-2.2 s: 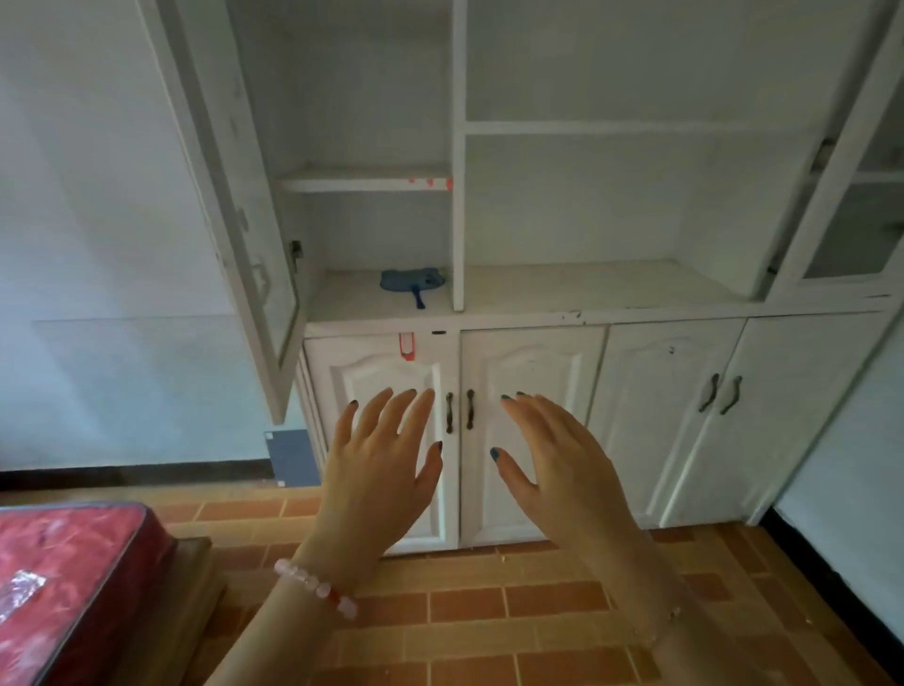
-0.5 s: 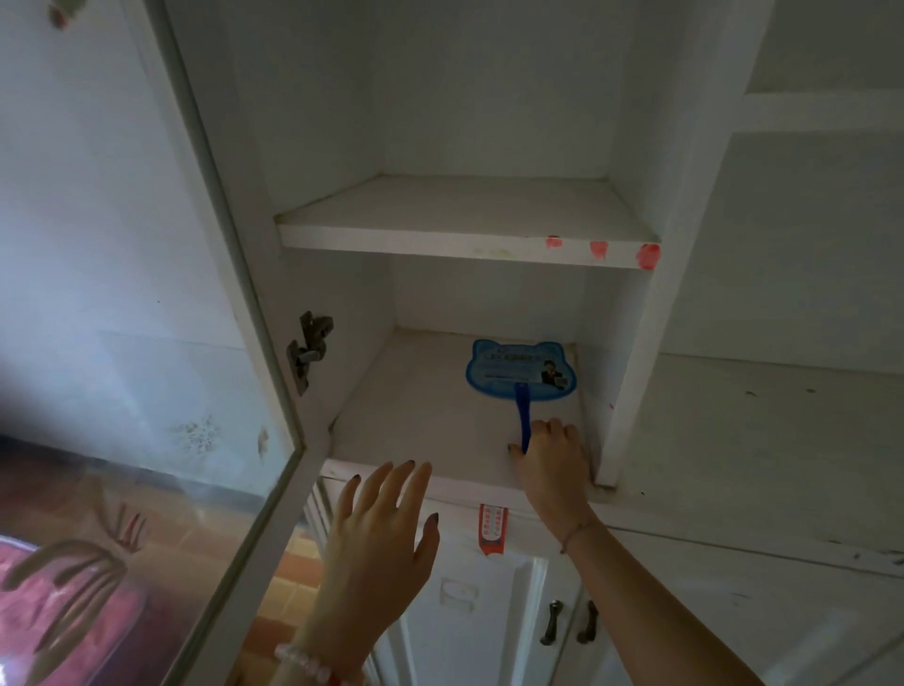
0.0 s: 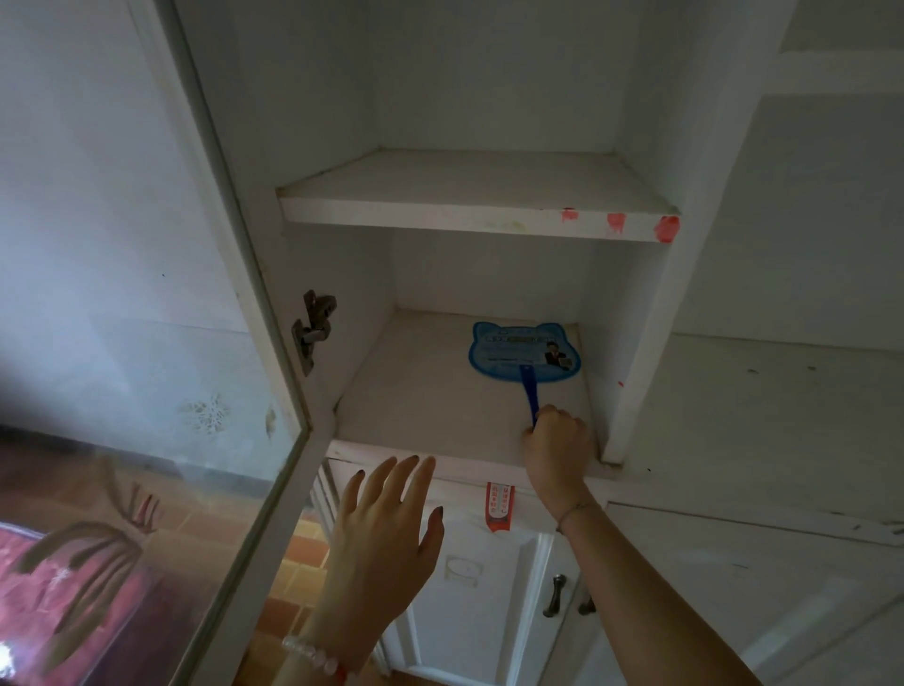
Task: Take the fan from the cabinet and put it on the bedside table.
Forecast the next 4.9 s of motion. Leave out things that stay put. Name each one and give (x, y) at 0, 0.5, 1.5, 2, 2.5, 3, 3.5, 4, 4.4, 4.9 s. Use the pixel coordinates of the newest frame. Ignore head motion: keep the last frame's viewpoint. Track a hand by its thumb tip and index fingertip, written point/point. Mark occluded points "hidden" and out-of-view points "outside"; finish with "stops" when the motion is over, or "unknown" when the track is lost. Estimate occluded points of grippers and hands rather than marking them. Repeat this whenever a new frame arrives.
blue cat-shaped hand fan: (524, 355) (516, 374) (512, 474) (519, 496) (535, 543) outside outside hidden hidden hidden
left hand: (438, 509)/(424, 474) (433, 536)/(421, 494) (492, 544)/(508, 542) (523, 580)/(525, 542) (520, 640)/(530, 601) outside outside unknown
right hand: (536, 433)/(539, 434) (538, 451)/(551, 450) (534, 631)/(525, 615) outside/(525, 683) (650, 611)/(623, 592) outside/(660, 684) outside unknown

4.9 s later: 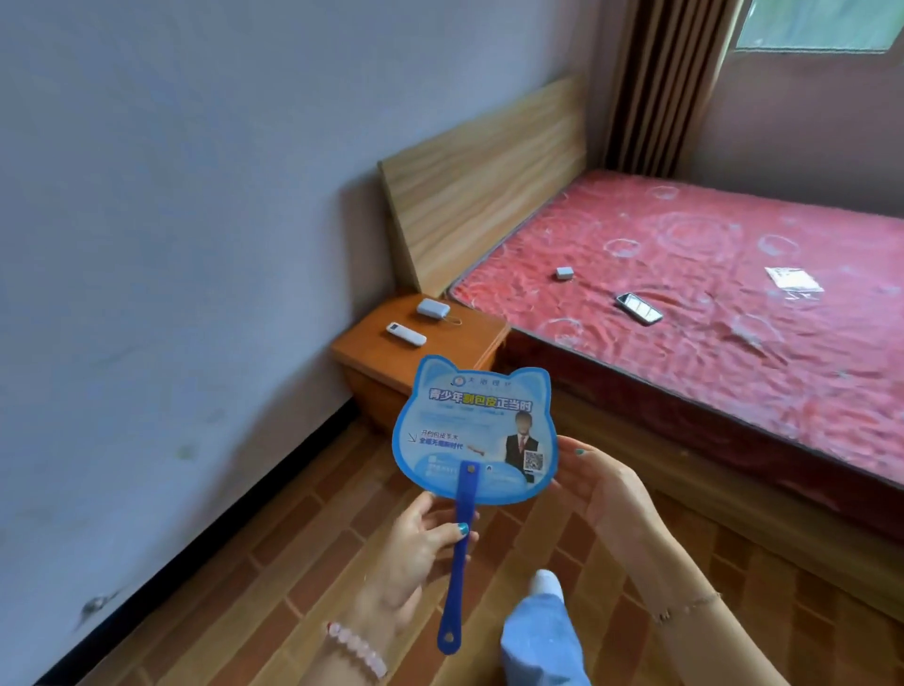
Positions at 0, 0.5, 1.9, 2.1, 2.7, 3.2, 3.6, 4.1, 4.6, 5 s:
blue cat-shaped hand fan: (473, 441) (451, 322) (387, 358) (387, 358) (379, 360) (380, 358) (378, 343) stops
left hand: (466, 530)/(472, 502) (457, 362)/(457, 352) (407, 367)/(404, 364) (408, 366)/(405, 365) (404, 371)/(397, 372) (405, 368)/(400, 369) (386, 320)/(374, 320) (379, 260)/(363, 247) (365, 216)/(354, 206) (408, 215)/(407, 205)
right hand: (572, 457)/(548, 442) (515, 312)/(500, 309) (412, 329)/(410, 338) (414, 324)/(413, 334) (421, 289)/(418, 289) (415, 292)/(411, 289) (410, 279)/(406, 271) (417, 229)/(415, 225) (415, 213)/(418, 203) (457, 200)/(473, 185)

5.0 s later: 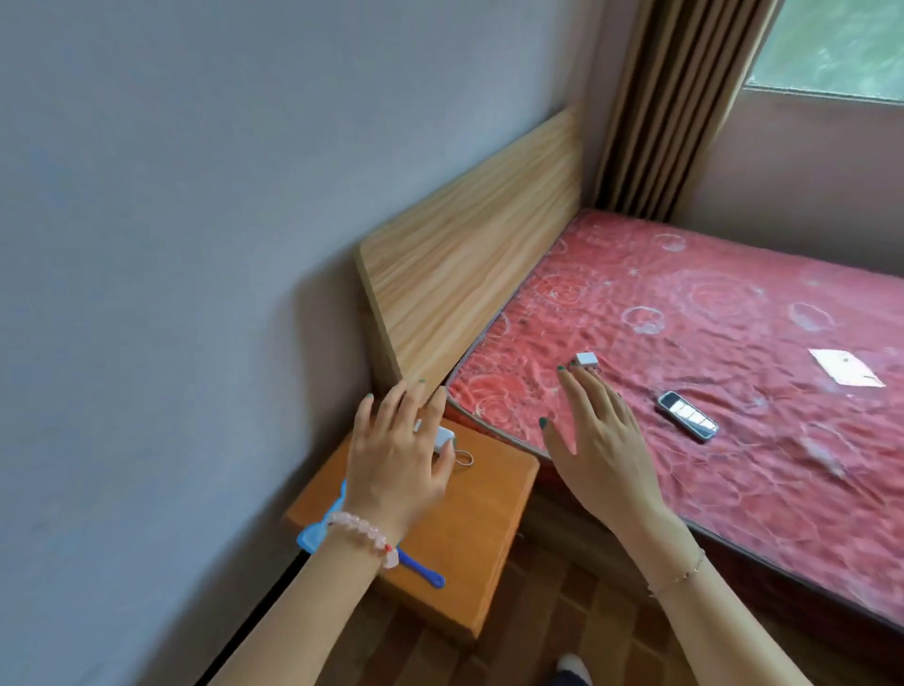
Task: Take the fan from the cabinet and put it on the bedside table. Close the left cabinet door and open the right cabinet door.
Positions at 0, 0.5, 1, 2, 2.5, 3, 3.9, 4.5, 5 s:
left hand: (446, 439)/(434, 400) (611, 494)/(598, 424) outside unknown
right hand: (545, 417)/(562, 370) (751, 516)/(784, 440) unknown

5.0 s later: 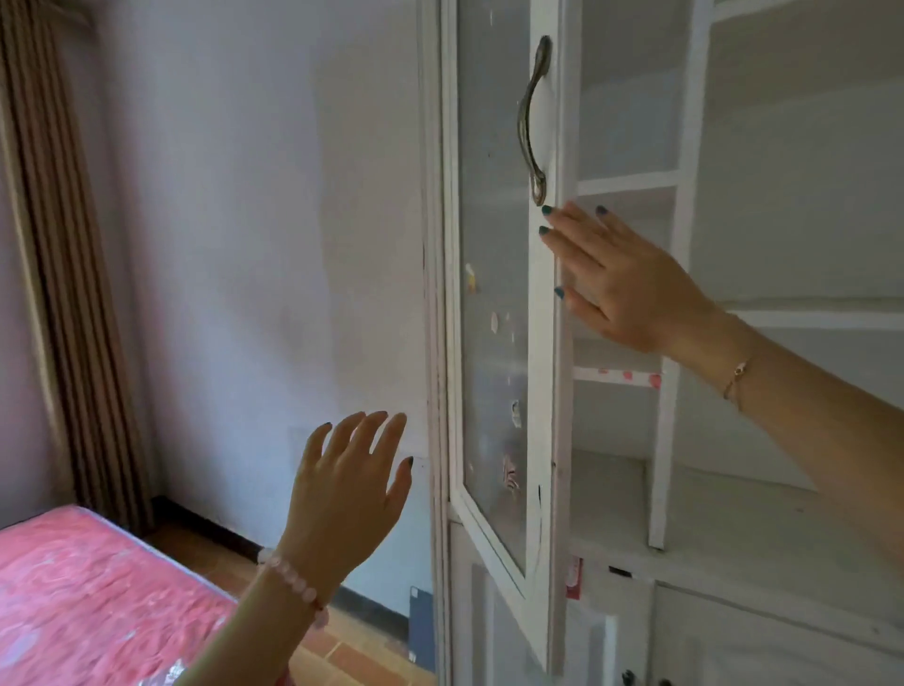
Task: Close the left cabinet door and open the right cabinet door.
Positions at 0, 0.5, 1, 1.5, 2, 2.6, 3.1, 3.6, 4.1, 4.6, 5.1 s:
white glass cabinet door with butterfly sticker: (501, 269) (557, 272) (555, 283) (542, 309) (542, 309) (542, 309) hidden hidden hidden hidden hidden
left hand: (404, 457)/(391, 429) (537, 458)/(532, 425) (546, 475)/(535, 442) (610, 516)/(599, 480) outside/(867, 654) outside unknown
right hand: (558, 282)/(549, 231) (647, 375)/(650, 329) (648, 392)/(656, 348) (736, 524)/(752, 474) outside unknown

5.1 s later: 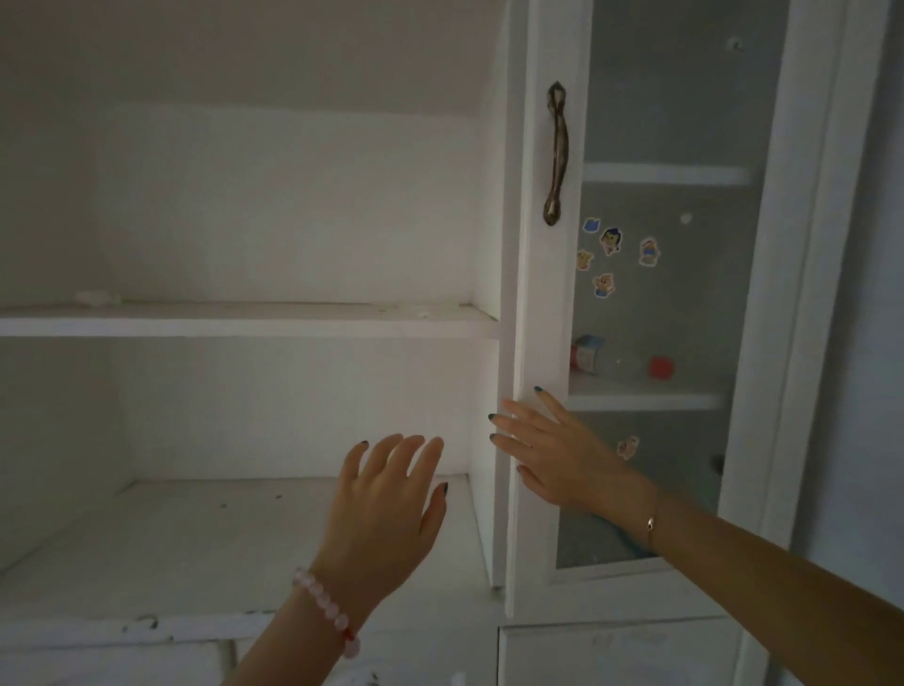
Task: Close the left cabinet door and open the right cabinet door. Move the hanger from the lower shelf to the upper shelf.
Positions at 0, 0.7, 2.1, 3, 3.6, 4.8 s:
white glass cabinet door with cartoon stickers: (653, 290) (669, 328) outside outside stops
left hand: (438, 485)/(430, 453) (450, 518)/(445, 490) (756, 655)/(732, 599) (569, 550)/(560, 520) (610, 579)/(593, 550) (578, 555)/(575, 545)
right hand: (525, 475)/(505, 440) (530, 485)/(538, 456) outside (699, 546)/(698, 503) (707, 567)/(701, 536) (641, 559)/(653, 561)

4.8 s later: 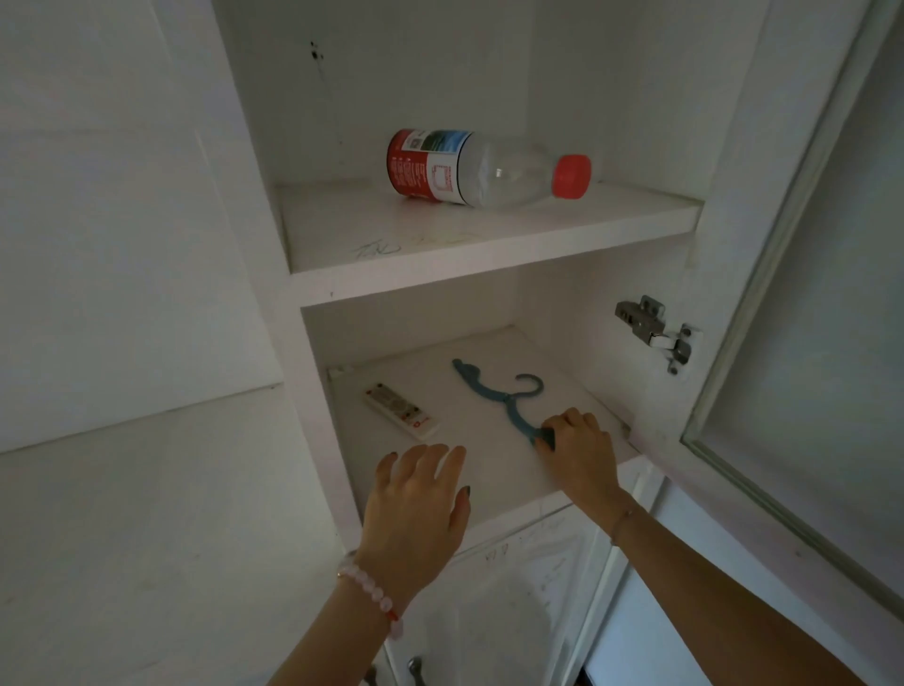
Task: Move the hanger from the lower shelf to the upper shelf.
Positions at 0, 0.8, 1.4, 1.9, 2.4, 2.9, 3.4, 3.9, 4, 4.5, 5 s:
small blue plastic hanger: (508, 399) (544, 428) (598, 604) outside outside (62, 485) (213, 420) (215, 425) (203, 427) (139, 453) (139, 453)
left hand: (462, 488)/(457, 465) (458, 507)/(452, 472) (420, 669)/(396, 591) outside outside outside (132, 441)/(147, 438) (136, 444)/(141, 450) (113, 452)/(123, 466) outside outside
right hand: (538, 440)/(550, 438) (601, 482)/(598, 470) outside outside outside (169, 572)/(171, 531) (175, 541)/(213, 502) (171, 538)/(204, 501) (166, 539)/(198, 500) (119, 564)/(132, 512) (70, 672)/(112, 592)

